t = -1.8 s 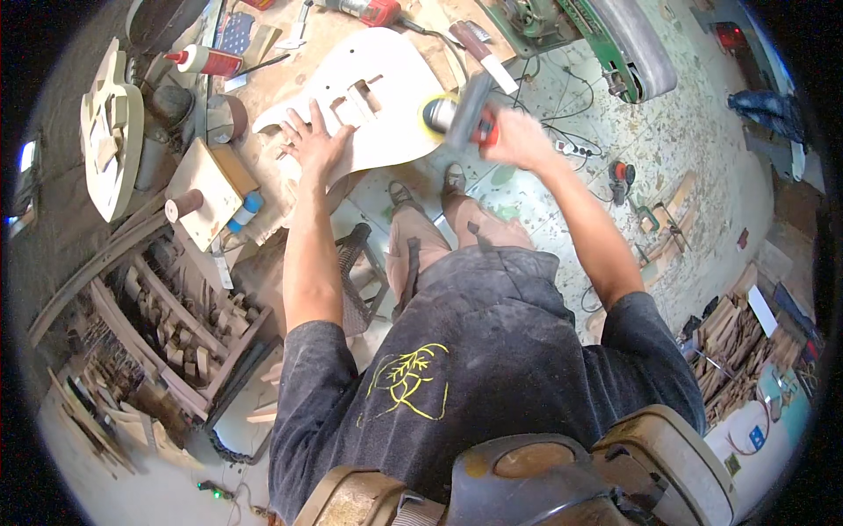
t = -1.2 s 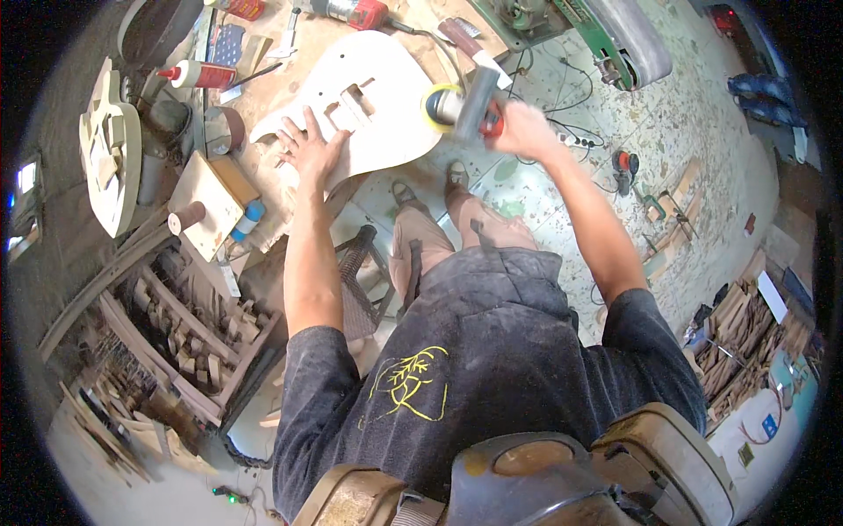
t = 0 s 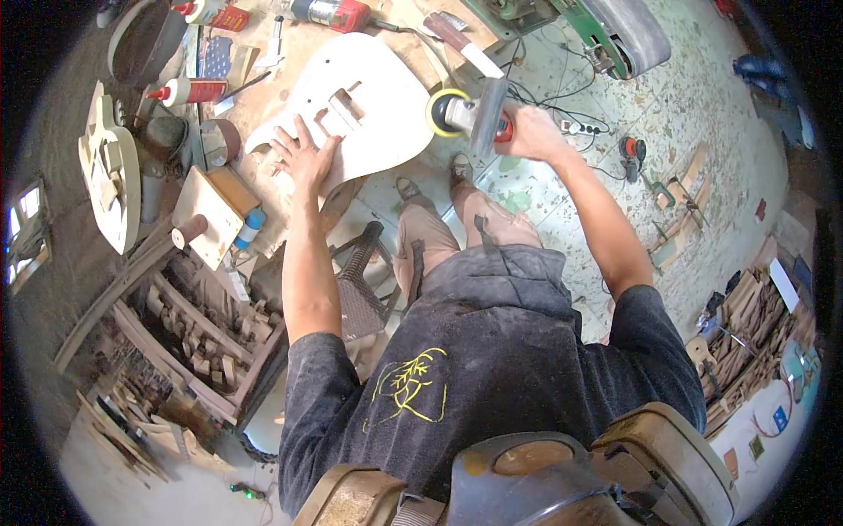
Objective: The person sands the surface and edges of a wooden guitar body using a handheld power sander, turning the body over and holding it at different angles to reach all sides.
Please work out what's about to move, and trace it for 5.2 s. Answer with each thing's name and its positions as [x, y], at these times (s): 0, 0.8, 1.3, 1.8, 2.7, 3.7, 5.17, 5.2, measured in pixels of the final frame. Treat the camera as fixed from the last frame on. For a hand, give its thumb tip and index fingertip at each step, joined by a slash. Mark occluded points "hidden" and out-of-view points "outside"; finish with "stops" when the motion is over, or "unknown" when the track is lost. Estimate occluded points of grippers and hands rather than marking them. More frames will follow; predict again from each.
red power sander with yellow pad: [487, 121] [480, 146] [478, 132] [471, 113] [451, 109] [454, 137] [447, 156] [449, 150]
right hand: [496, 143]/[503, 120] [492, 163]/[496, 140] [488, 155]/[494, 131] [478, 137]/[486, 115] [470, 135]/[476, 106] [467, 159]/[473, 131] [460, 167]/[470, 144] [461, 162]/[470, 139]

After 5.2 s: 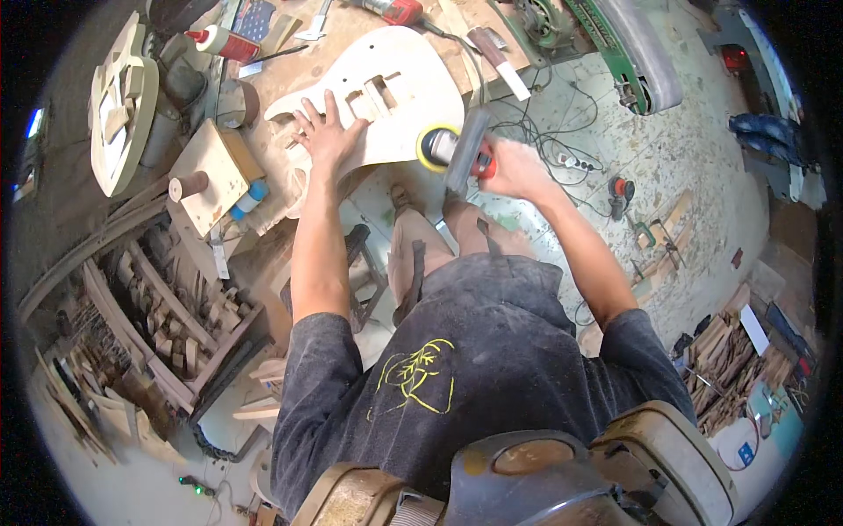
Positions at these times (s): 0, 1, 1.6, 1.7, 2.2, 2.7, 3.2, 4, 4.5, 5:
red power sander with yellow pad: [469, 155] [489, 109] [494, 74] [484, 90] [495, 90] [461, 122] [455, 154] [474, 136] [464, 158] [486, 148]
right hand: [479, 168]/[490, 149] [495, 135]/[509, 122] [502, 103]/[511, 79] [496, 118]/[505, 94] [502, 121]/[513, 96] [473, 154]/[483, 122] [472, 169]/[479, 139] [478, 153]/[492, 138] [478, 170]/[488, 152] [498, 162]/[506, 144]

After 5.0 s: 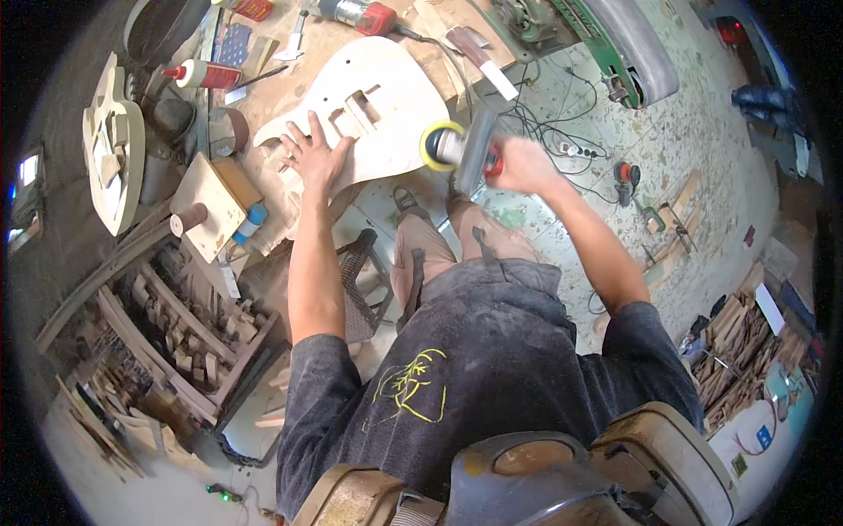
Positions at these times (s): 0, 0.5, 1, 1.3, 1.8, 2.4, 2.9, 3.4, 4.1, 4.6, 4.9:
pale wooden guitar body: hidden hidden hidden [361, 117] [358, 118] [361, 103] [362, 104] [382, 141] [371, 130] [375, 136] [381, 142]
red power sander with yellow pad: [477, 153] [495, 124] [513, 124] [484, 168] [500, 141] [567, 237] [563, 247] [548, 249] [486, 194] [464, 204] [472, 225]
right hand: [490, 167]/[498, 146] [505, 148]/[510, 124] [513, 150]/[522, 129] [496, 188]/[501, 164] [505, 167]/[519, 145] [546, 249]/[563, 231] [538, 263]/[558, 245] [523, 264]/[551, 246] [471, 224]/[502, 192] [455, 231]/[481, 199] [465, 248]/[485, 217]

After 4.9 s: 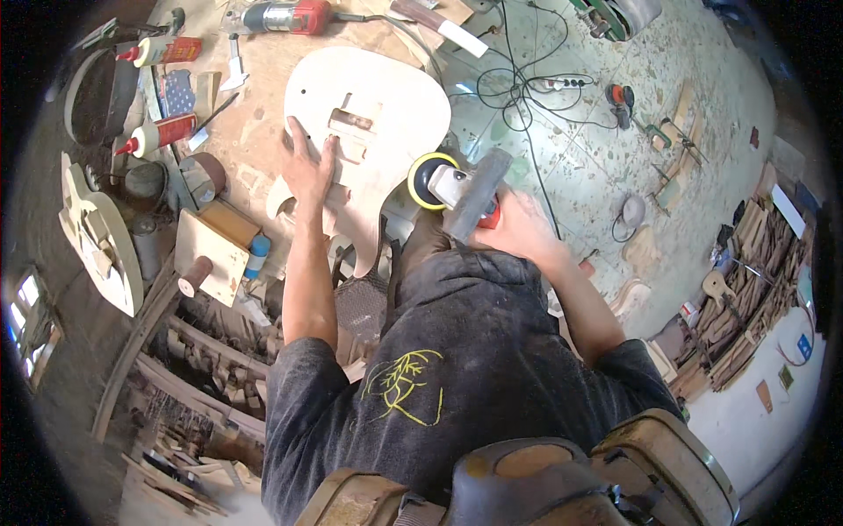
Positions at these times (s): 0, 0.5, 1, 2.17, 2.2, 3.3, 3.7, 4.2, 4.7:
red power sander with yellow pad: [476, 199] [479, 160] [460, 167] [499, 99] [503, 99] [428, 91] [489, 100] [507, 91] [473, 149]
right hand: [475, 225]/[487, 186] [472, 189]/[491, 152] [462, 192]/[481, 158] [479, 133]/[505, 105] [481, 132]/[507, 106] [429, 120]/[455, 92] [470, 130]/[502, 102] [490, 124]/[520, 103] [493, 167]/[495, 137]

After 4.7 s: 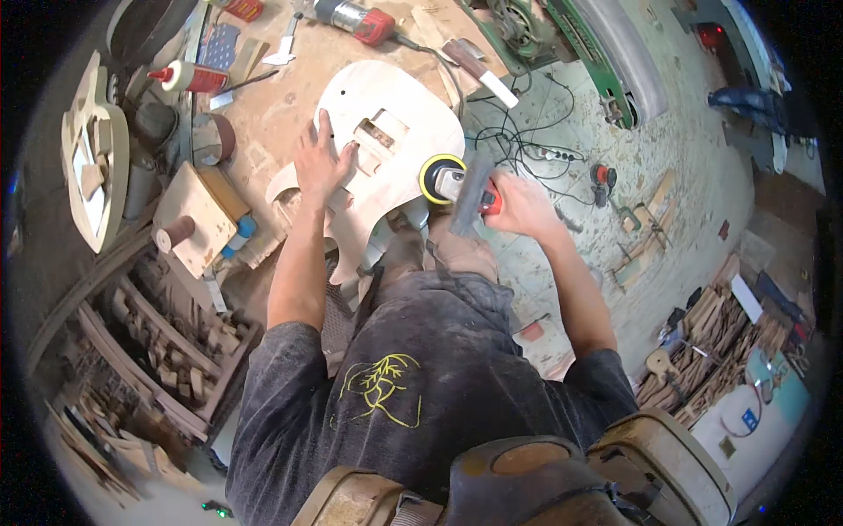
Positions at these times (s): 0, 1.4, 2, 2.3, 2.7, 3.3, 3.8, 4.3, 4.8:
red power sander with yellow pad: [474, 191] [484, 184] [491, 172] [507, 118] [507, 148] [502, 176] [473, 195] [480, 122] [524, 239]
left hand: [352, 145]/[322, 111] [348, 149]/[320, 115] [346, 150]/[319, 115] [346, 149]/[318, 115] [345, 150]/[316, 116] [345, 149]/[315, 114] [349, 145]/[320, 112] [355, 141]/[324, 108] [381, 176]/[354, 139]
right hand: [488, 210]/[496, 185] [497, 185]/[499, 164] [504, 180]/[506, 159] [514, 140]/[518, 120] [513, 172]/[516, 151] [511, 196]/[513, 171] [488, 206]/[491, 180] [491, 150]/[499, 118] [504, 264]/[526, 238]

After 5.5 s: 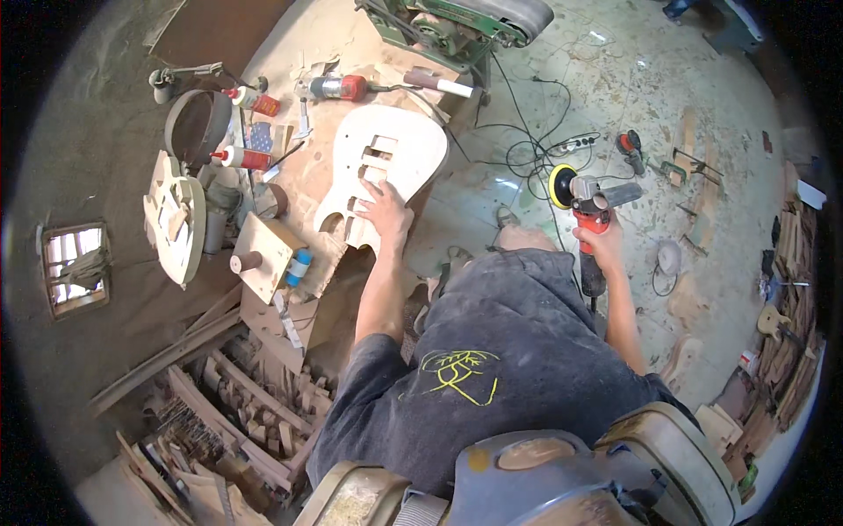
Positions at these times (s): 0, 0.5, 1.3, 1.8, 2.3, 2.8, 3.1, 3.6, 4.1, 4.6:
pale wooden guitar body: [382, 168] [354, 161] [354, 177] [357, 162] [383, 155] [359, 171] [366, 172] [376, 171] [380, 174] [385, 181]
red power sander with yellow pad: [591, 213] [599, 181] [596, 170] [597, 175] [596, 203] [608, 245] [585, 229] [538, 205] [472, 236] [444, 243]
left hand: [396, 207]/[377, 181] [366, 200]/[339, 173] [358, 174]/[361, 177] [364, 145]/[370, 145] [399, 153]/[405, 143] [384, 164]/[387, 151] [395, 198]/[407, 204] [350, 231]/[358, 232] [348, 190]/[316, 184] [347, 173]/[321, 163]
right hand: [576, 230]/[591, 208] [591, 201]/[597, 183] [588, 190]/[592, 172] [586, 196]/[594, 174] [583, 228]/[598, 201] [591, 269]/[609, 250] [571, 253]/[582, 240] [526, 229]/[540, 201] [478, 259]/[487, 228] [450, 263]/[459, 236]

